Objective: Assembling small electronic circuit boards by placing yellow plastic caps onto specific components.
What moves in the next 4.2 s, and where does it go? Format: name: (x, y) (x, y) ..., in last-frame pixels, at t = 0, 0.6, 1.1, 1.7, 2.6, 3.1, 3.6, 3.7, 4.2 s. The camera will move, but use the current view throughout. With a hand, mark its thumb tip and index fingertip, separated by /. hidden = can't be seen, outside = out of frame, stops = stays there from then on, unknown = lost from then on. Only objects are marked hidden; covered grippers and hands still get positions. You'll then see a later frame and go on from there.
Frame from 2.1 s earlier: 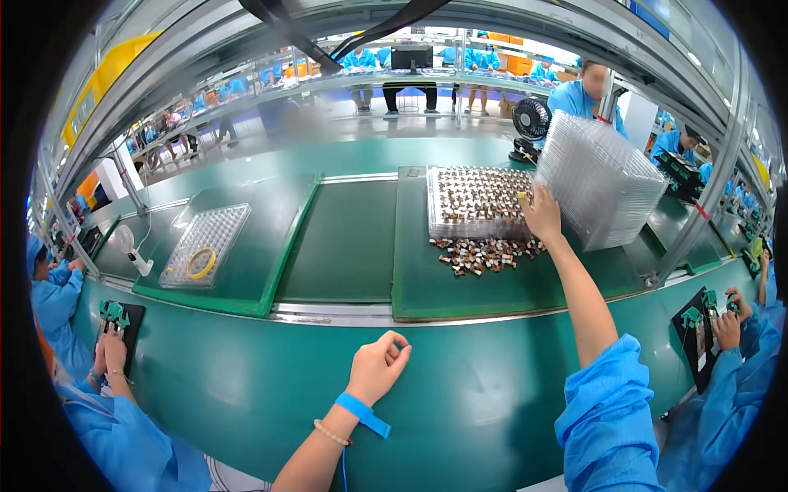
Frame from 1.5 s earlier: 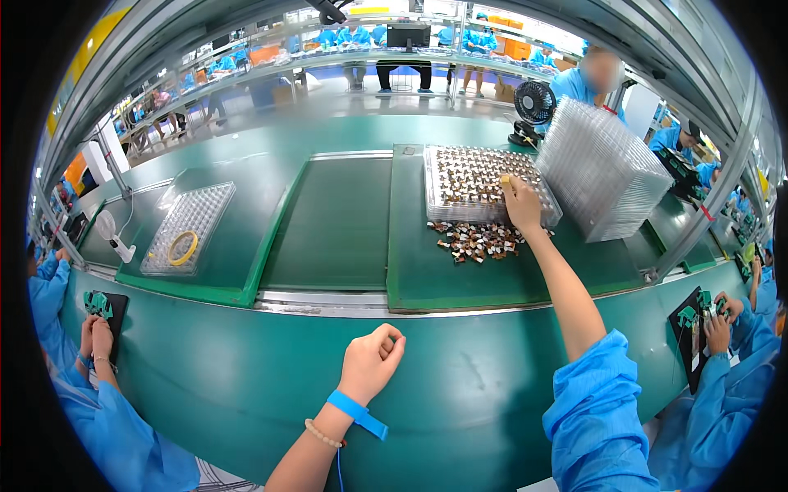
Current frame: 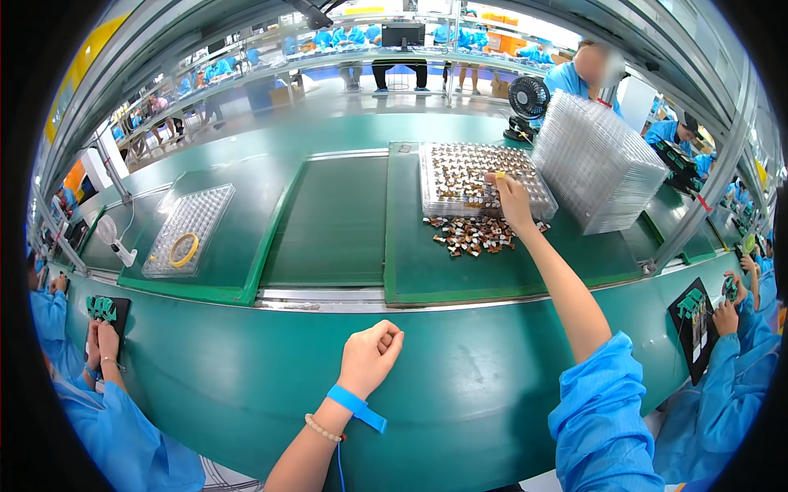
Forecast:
right hand: (499, 174)/(490, 177) (503, 174)/(485, 180) (483, 178)/(469, 178) (486, 173)/(470, 174) (478, 178)/(464, 179) (486, 181)/(473, 177) (524, 178)/(510, 174) (533, 191)/(522, 187) (490, 198)/(486, 194)

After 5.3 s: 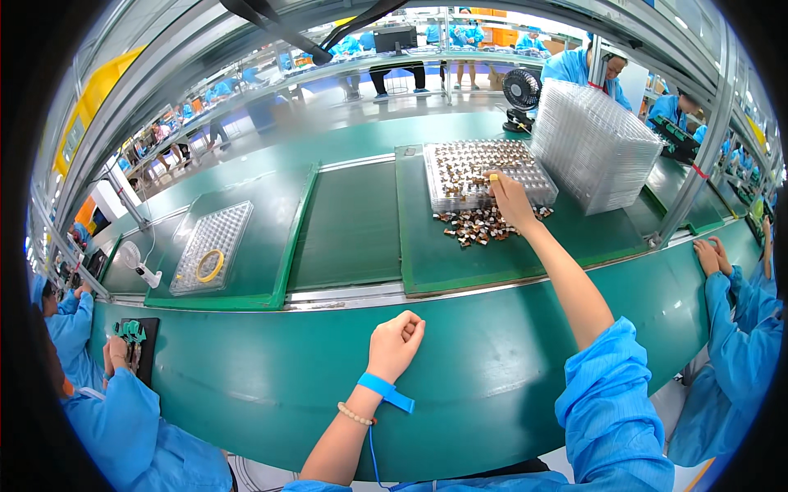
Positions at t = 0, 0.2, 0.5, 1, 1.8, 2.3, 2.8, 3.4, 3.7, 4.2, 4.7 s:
black work mat: (142, 347) (142, 347) (142, 347) (142, 347) (142, 347) (142, 347) (238, 372) (260, 364) (327, 380) (463, 385) (478, 378)
circuit board with green housing: hidden hidden hidden hidden (124, 349) (124, 349) (192, 366) (199, 355) (252, 370) (423, 391) (414, 381)
circuit board with green housing: hidden hidden hidden hidden (133, 351) (133, 351) (219, 357) (229, 363) (299, 383) (487, 383) (486, 379)
circuit board with green housing: hidden hidden hidden hidden (142, 352) (142, 352) (251, 368) (261, 362) (345, 383) (533, 379) (533, 365)
small flex-cable component: hidden hidden hidden hidden hidden hidden (478, 242) (497, 215) (493, 231) (473, 305) (428, 328)
left hand: (422, 323)/(417, 327) (421, 323)/(416, 327) (421, 323)/(417, 326) (421, 325)/(416, 328) (421, 324)/(418, 328) (425, 328)/(419, 331) (233, 363)/(230, 360) (184, 368)/(181, 365) (231, 389)/(225, 378) (441, 376)/(402, 365) (428, 351)/(413, 341)
right hand: (492, 177)/(486, 177) (493, 172)/(488, 173) (492, 181)/(485, 180) (450, 234)/(446, 219) (537, 207)/(542, 197) (521, 222)/(520, 216) (483, 244)/(480, 239) (500, 222)/(495, 211) (501, 234)/(494, 224) (481, 308)/(472, 299) (437, 333)/(433, 322)

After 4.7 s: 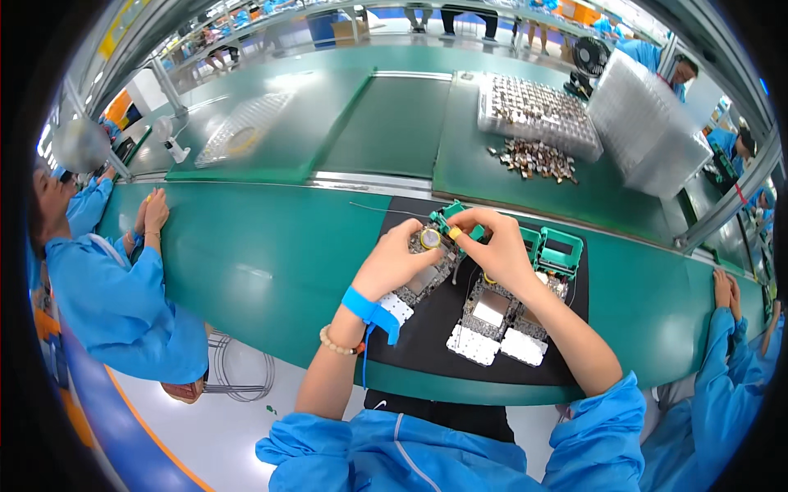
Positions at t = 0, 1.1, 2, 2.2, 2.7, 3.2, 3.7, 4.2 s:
circuit board with green housing: (490, 301) (490, 301) (490, 301) (490, 301) (490, 301) (490, 301) (490, 301) (484, 281)
small flex-cable component: hidden hidden hidden hidden (504, 148) (493, 151) (486, 154) (537, 171)
left hand: (441, 252)/(427, 241) (435, 246)/(424, 242) (433, 245)/(417, 244) (429, 246)/(415, 246) (434, 244)/(421, 244) (417, 241)/(400, 220) (505, 292)/(470, 274) (498, 267)/(475, 246)
right hand: (455, 234)/(454, 223) (450, 241)/(446, 229) (445, 247)/(438, 228) (442, 247)/(435, 227) (445, 247)/(437, 213) (489, 147)/(485, 144) (489, 154)/(483, 151) (526, 176)/(526, 171)

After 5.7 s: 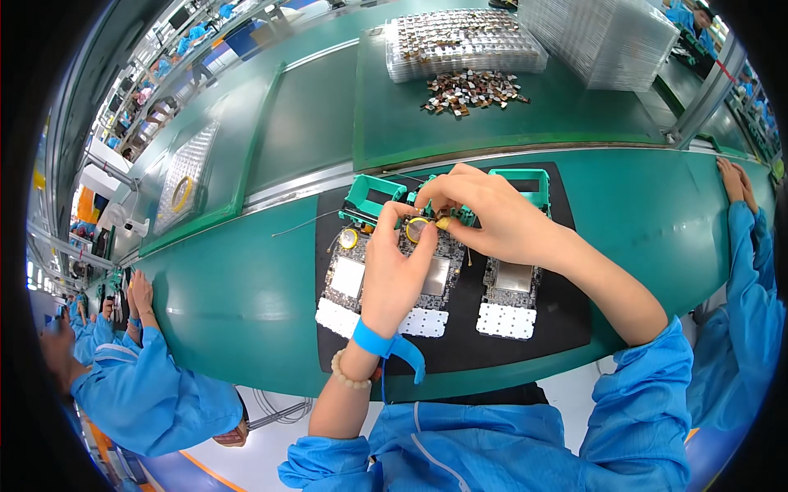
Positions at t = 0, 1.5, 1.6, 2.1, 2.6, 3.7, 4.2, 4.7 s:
small flex-cable component: hidden (421, 108) (425, 98) (515, 198) (518, 204) (512, 208) (518, 216) (513, 222)
left hand: (432, 228)/(414, 221) (482, 275)/(461, 252) (511, 270)/(486, 263) (514, 248)/(481, 234) (507, 230)/(494, 213) stops
right hand: (446, 223)/(428, 209) (431, 101)/(429, 100) (432, 97)/(430, 92) (527, 202)/(515, 192) (528, 212)/(521, 199) (525, 218)/(519, 206) (527, 222)/(523, 202) (521, 231)/(512, 207)

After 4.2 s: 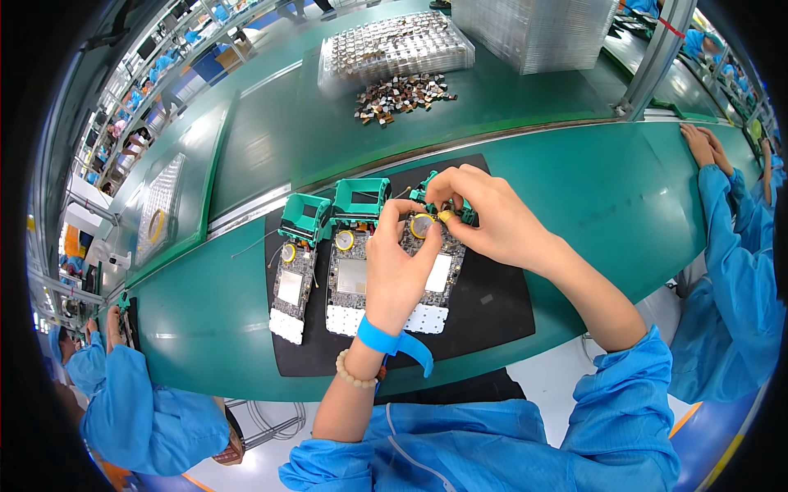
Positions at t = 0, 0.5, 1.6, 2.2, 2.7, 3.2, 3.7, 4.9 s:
black work mat: (398, 271) (398, 271) (532, 255) (704, 189) stops
circuit board with green housing: (293, 271) (293, 271) (457, 253) (751, 145) stops
circuit board with green housing: (353, 260) (353, 260) (544, 241) (736, 137) stops
circuit board with green housing: (436, 257) (435, 261) (609, 238) (678, 208) stops
left hand: (430, 229)/(417, 213) (433, 227)/(417, 215) (442, 244)/(426, 228) (446, 254)/(459, 251) (331, 242)/(351, 242) stops
right hand: (447, 217)/(437, 198) (445, 227)/(429, 205) (656, 263)/(663, 238) (433, 141)/(427, 127) (395, 114)/(390, 108) (393, 125)/(382, 118) (388, 129)/(377, 119) (388, 130)/(378, 122)

